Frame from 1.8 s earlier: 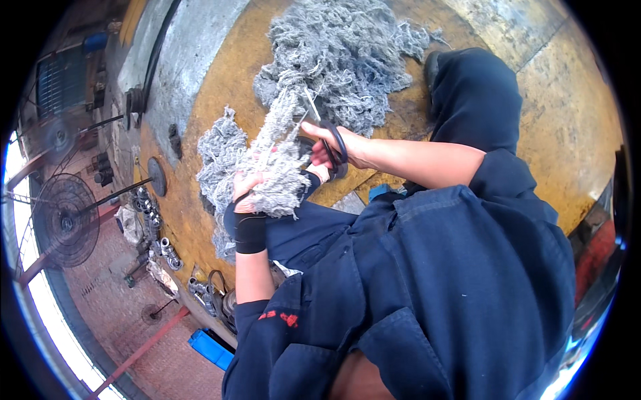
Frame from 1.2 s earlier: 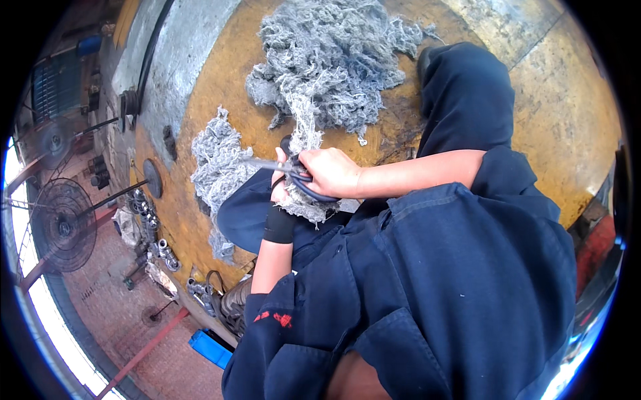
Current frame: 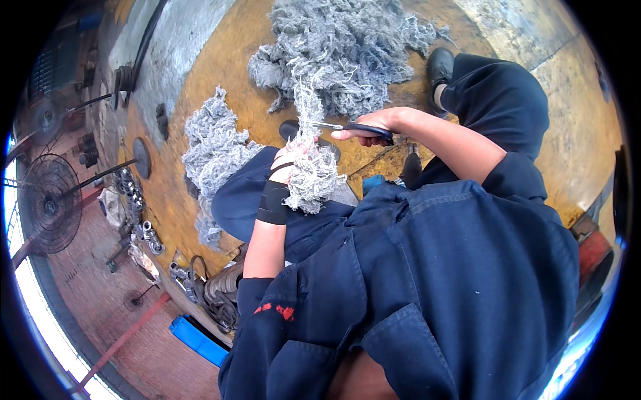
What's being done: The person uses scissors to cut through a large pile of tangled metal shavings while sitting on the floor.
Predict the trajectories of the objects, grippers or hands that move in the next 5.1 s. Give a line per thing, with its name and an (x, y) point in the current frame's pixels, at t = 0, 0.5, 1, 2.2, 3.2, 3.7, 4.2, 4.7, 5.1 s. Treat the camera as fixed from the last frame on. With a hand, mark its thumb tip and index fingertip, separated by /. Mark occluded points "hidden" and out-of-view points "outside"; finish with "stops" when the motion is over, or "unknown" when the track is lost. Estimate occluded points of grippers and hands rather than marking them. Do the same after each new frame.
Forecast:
black-handled scissors: (348, 128) (336, 129) (334, 133) (332, 137) (346, 67) (334, 126) (326, 141) (316, 132) (317, 130)
small clump of tangled gray strands: (314, 176) (320, 177) (315, 180) (327, 173) (335, 163) (287, 170) (295, 173) (307, 174) (305, 174)
left hand: (308, 144)/(315, 140) (319, 142)/(324, 138) (315, 149)/(315, 144) (314, 137)/(318, 121) (321, 134)/(326, 124) (259, 146)/(259, 141) (272, 148)/(270, 144) (289, 140)/(290, 137) (293, 143)/(291, 135)
right hand: (333, 137)/(369, 146) (322, 139)/(359, 140) (319, 142)/(361, 146) (317, 144)/(354, 158) (325, 52)/(343, 91) (313, 133)/(351, 146) (306, 135)/(338, 166) (295, 134)/(332, 150) (300, 134)/(336, 146)

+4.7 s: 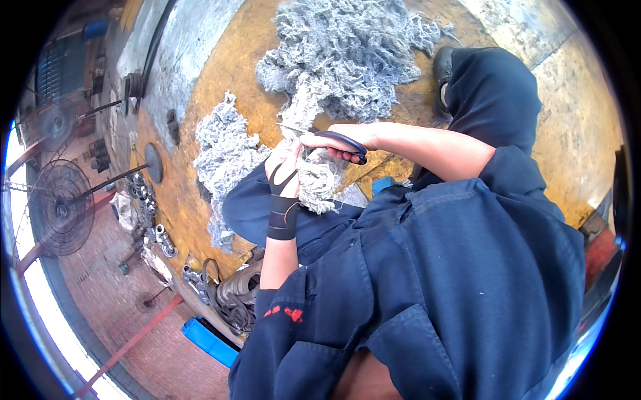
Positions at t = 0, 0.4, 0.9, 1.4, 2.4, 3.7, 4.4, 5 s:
black-handled scissors: (322, 136) (324, 134) (320, 132) (319, 138) (331, 118) (317, 140) (316, 134) (364, 81)
small clump of tangled gray strands: (316, 178) (314, 178) (314, 179) (314, 174) (315, 158) (305, 186) (316, 175) (221, 158)
left hand: (297, 145)/(298, 142) (301, 148)/(299, 139) (301, 156)/(304, 144) (294, 137)/(294, 119) (302, 130)/(308, 119) (282, 154)/(279, 149) (296, 144)/(300, 139) (177, 162)/(180, 151)
right hand: (302, 139)/(340, 154) (306, 139)/(343, 150) (303, 137)/(341, 151) (305, 142)/(337, 160) (311, 107)/(342, 140) (296, 145)/(333, 162) (301, 143)/(339, 153) (339, 69)/(361, 92)

